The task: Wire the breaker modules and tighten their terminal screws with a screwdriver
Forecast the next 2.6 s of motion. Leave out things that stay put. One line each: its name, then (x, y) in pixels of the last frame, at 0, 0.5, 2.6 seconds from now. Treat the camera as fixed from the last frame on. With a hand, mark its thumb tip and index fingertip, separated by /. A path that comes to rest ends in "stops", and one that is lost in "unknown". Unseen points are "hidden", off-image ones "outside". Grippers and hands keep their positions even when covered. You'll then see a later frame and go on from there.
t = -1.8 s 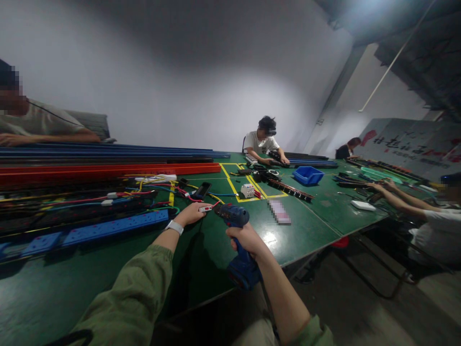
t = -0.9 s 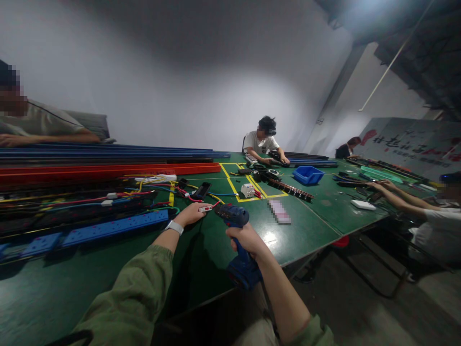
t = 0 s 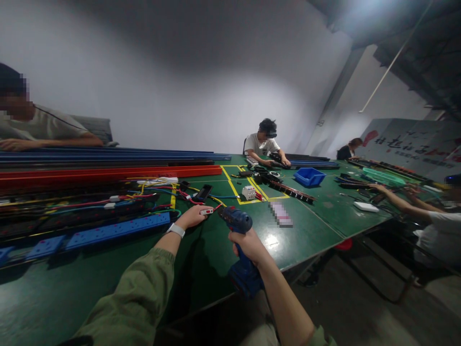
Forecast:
blue cordless screwdriver: (242, 247) (255, 223) (256, 217)
white breaker module with red lead: (205, 211) (205, 215) (200, 233)
blue socket strip: (92, 236) (92, 236) (14, 278)
left hand: (205, 218)/(215, 210) (206, 219)/(215, 213) (160, 249)/(166, 224)
right hand: (230, 237)/(231, 234) (248, 213)/(248, 213) (197, 239)/(203, 227)

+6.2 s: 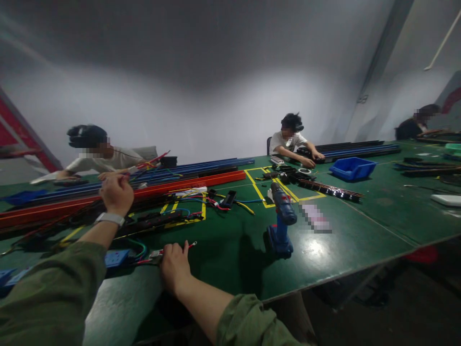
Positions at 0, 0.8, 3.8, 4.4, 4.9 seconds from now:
long multicolored wire harness: (90, 202) (110, 224) (162, 240) (172, 234) (163, 239)
black module with colored wires: (228, 199) (228, 199) (221, 219) (222, 213) (215, 204)
left hand: (128, 178)/(126, 176) (172, 198)/(172, 198) unknown
right hand: (166, 262)/(164, 254) (165, 262)/(161, 250) (200, 231)/(210, 225) (203, 226)/(211, 220) (208, 216)/(209, 210)

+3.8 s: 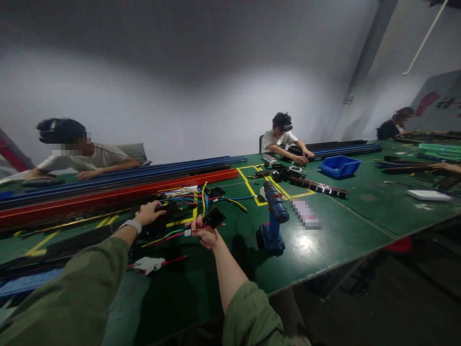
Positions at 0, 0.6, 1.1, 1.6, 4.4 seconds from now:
long multicolored wire harness: (148, 245) (158, 239) (148, 243) (151, 241) (152, 236)
black module with colored wires: (213, 219) (214, 213) (207, 204) (200, 205) (215, 204)
right hand: (191, 233)/(202, 226) (194, 227)/(202, 220) (199, 216)/(201, 210) (207, 215)/(207, 214) unknown

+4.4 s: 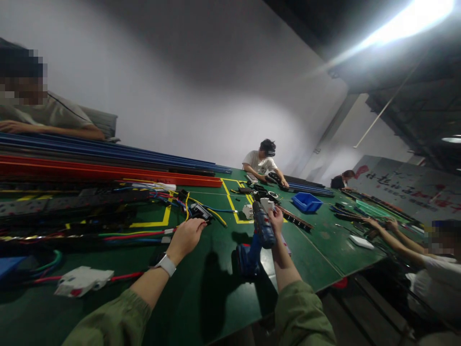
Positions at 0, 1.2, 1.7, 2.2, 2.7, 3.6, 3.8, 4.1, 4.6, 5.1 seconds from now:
blue cordless screwdriver: (258, 240) (258, 240) (258, 240) (258, 240) (258, 240) (258, 240) (258, 240) (258, 240) (257, 239) (250, 253)
white breaker module: hidden (219, 221) (217, 225) (214, 225) (213, 233) (210, 236) (211, 236) (214, 229) stops
left hand: (205, 224)/(206, 224) (205, 227)/(206, 226) (206, 229)/(207, 229) (206, 232)/(207, 233) (205, 236)/(206, 238) (201, 241)/(207, 232) (208, 243)/(209, 232) (208, 235)/(205, 233) (207, 234)/(202, 233) (210, 232)/(204, 231)

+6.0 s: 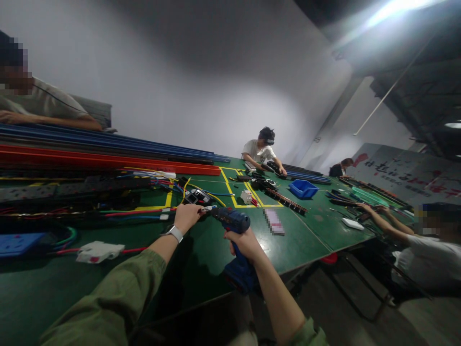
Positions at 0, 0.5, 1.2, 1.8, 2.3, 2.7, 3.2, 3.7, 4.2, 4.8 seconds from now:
blue cordless screwdriver: (237, 245) (231, 238) stops
right hand: (226, 234)/(226, 235) (221, 230)/(223, 228) stops

